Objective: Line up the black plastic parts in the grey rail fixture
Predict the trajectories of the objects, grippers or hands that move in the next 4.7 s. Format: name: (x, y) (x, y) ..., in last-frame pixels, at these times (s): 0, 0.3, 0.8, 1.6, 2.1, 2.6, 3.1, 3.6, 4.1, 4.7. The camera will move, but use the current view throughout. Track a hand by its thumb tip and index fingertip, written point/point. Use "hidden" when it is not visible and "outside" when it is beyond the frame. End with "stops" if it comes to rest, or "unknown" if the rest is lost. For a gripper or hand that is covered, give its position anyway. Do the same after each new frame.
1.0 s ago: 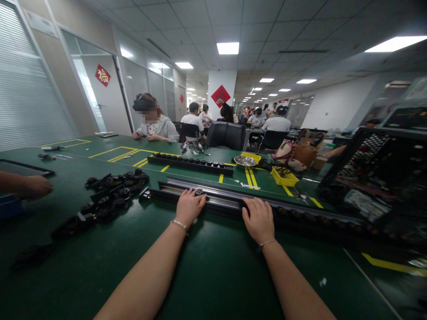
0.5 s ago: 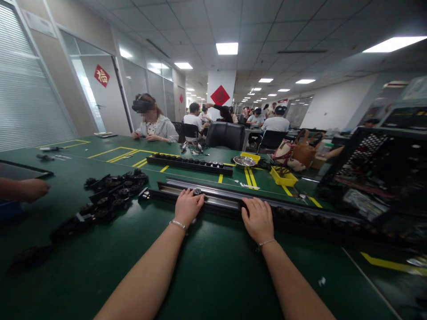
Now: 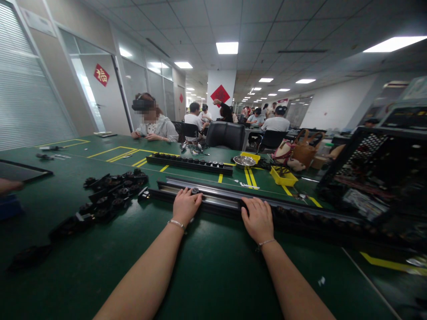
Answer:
black plastic part: (195, 191) (194, 191) (191, 191) (188, 189) (184, 189) (178, 188) (176, 188) (173, 187) (171, 186) (167, 186)
left hand: (200, 196)/(201, 196) (199, 196)/(200, 195) (196, 195)/(198, 194) (192, 194)/(194, 193) (188, 192)/(190, 193) (182, 191)/(185, 192) (181, 190)/(182, 192) (178, 189)/(178, 190) (176, 188)/(176, 188) (172, 187)/(171, 187)

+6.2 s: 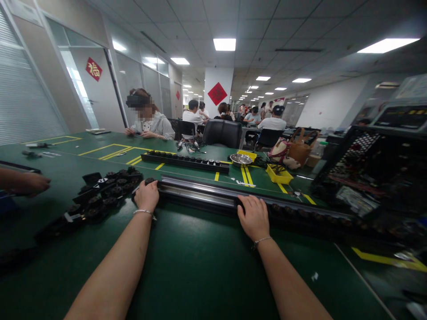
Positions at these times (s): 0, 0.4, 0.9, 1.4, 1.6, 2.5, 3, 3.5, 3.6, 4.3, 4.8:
black plastic part: (149, 181) (147, 181) (140, 180) hidden hidden hidden hidden hidden hidden hidden hidden
left hand: (155, 182)/(155, 183) (153, 182)/(155, 182) (146, 180)/(146, 183) (141, 189)/(138, 189) (141, 187)/(140, 186) (240, 220)/(246, 203) (236, 220)/(244, 206) (234, 218)/(241, 206) stops
right hand: (241, 206)/(238, 197) (241, 206)/(238, 197) (240, 206)/(238, 197) (240, 206)/(239, 197) (241, 206)/(241, 196) (249, 206)/(248, 196) stops

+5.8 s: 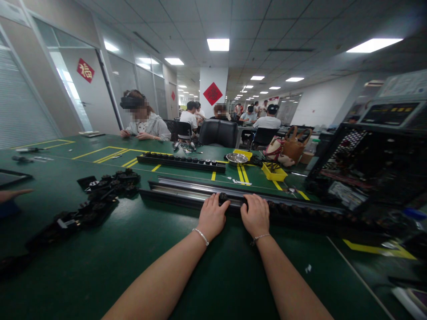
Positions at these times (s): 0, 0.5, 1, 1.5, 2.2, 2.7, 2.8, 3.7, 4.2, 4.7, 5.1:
black plastic part: (223, 197) (219, 196) (215, 195) (214, 195) (212, 194) (211, 194) (210, 194) (204, 193) (202, 192) (201, 192) (198, 192)
left hand: (224, 215)/(229, 201) (220, 212)/(225, 200) (217, 210)/(222, 200) (216, 209)/(220, 200) (218, 209)/(220, 197) (220, 205)/(219, 197) (219, 204)/(218, 197) (213, 199)/(212, 196) (210, 197)/(209, 197) (207, 196)/(207, 197) (205, 195)/(205, 198)

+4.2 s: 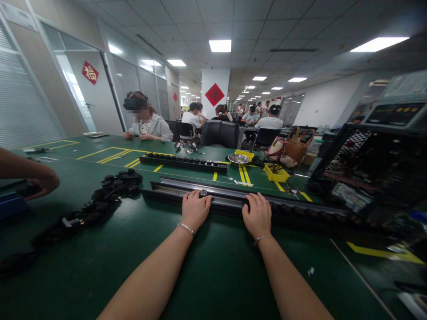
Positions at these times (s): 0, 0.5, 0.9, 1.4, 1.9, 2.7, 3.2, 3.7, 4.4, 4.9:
black plastic part: (204, 193) (202, 193) (199, 192) (198, 192) (196, 192) (194, 191) (193, 191) (191, 191) (189, 190) (186, 189)
left hand: (211, 197)/(210, 198) (208, 197)/(208, 198) (206, 196)/(206, 198) (204, 195)/(204, 198) (202, 195)/(202, 197) (200, 194)/(201, 196) (199, 193)/(199, 196) (197, 193)/(198, 196) (194, 193)/(196, 195) (192, 192)/(192, 195)

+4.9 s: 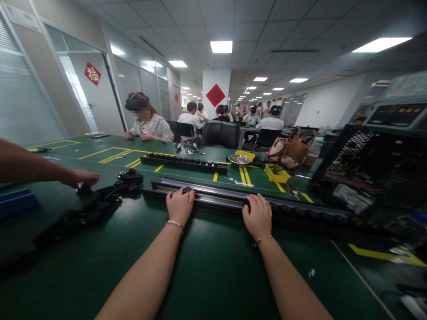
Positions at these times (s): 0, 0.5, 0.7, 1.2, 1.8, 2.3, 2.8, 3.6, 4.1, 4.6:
black plastic part: (187, 189) (185, 189) (184, 189) (179, 188) (177, 188) (174, 188) (172, 187) (168, 186) (163, 186) (160, 186)
left hand: (192, 193)/(193, 195) (190, 192)/(192, 194) (189, 192)/(191, 194) (185, 190)/(186, 192) (182, 189)/(183, 192) (180, 189)/(179, 191) (178, 189)/(177, 190) (173, 188)/(172, 188) (169, 187)/(166, 185) (166, 187)/(167, 188)

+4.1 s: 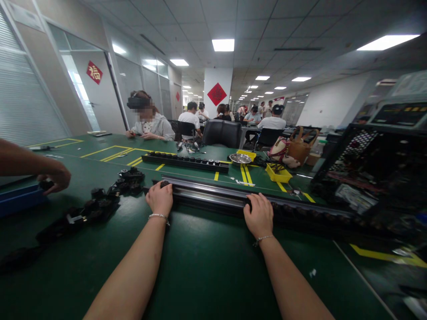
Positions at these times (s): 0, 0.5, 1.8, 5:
black plastic part: (164, 184) (161, 184) (150, 182) hidden
left hand: (170, 186)/(167, 184) (168, 186)/(168, 187) (156, 183)/(158, 183) (136, 185)/(133, 185)

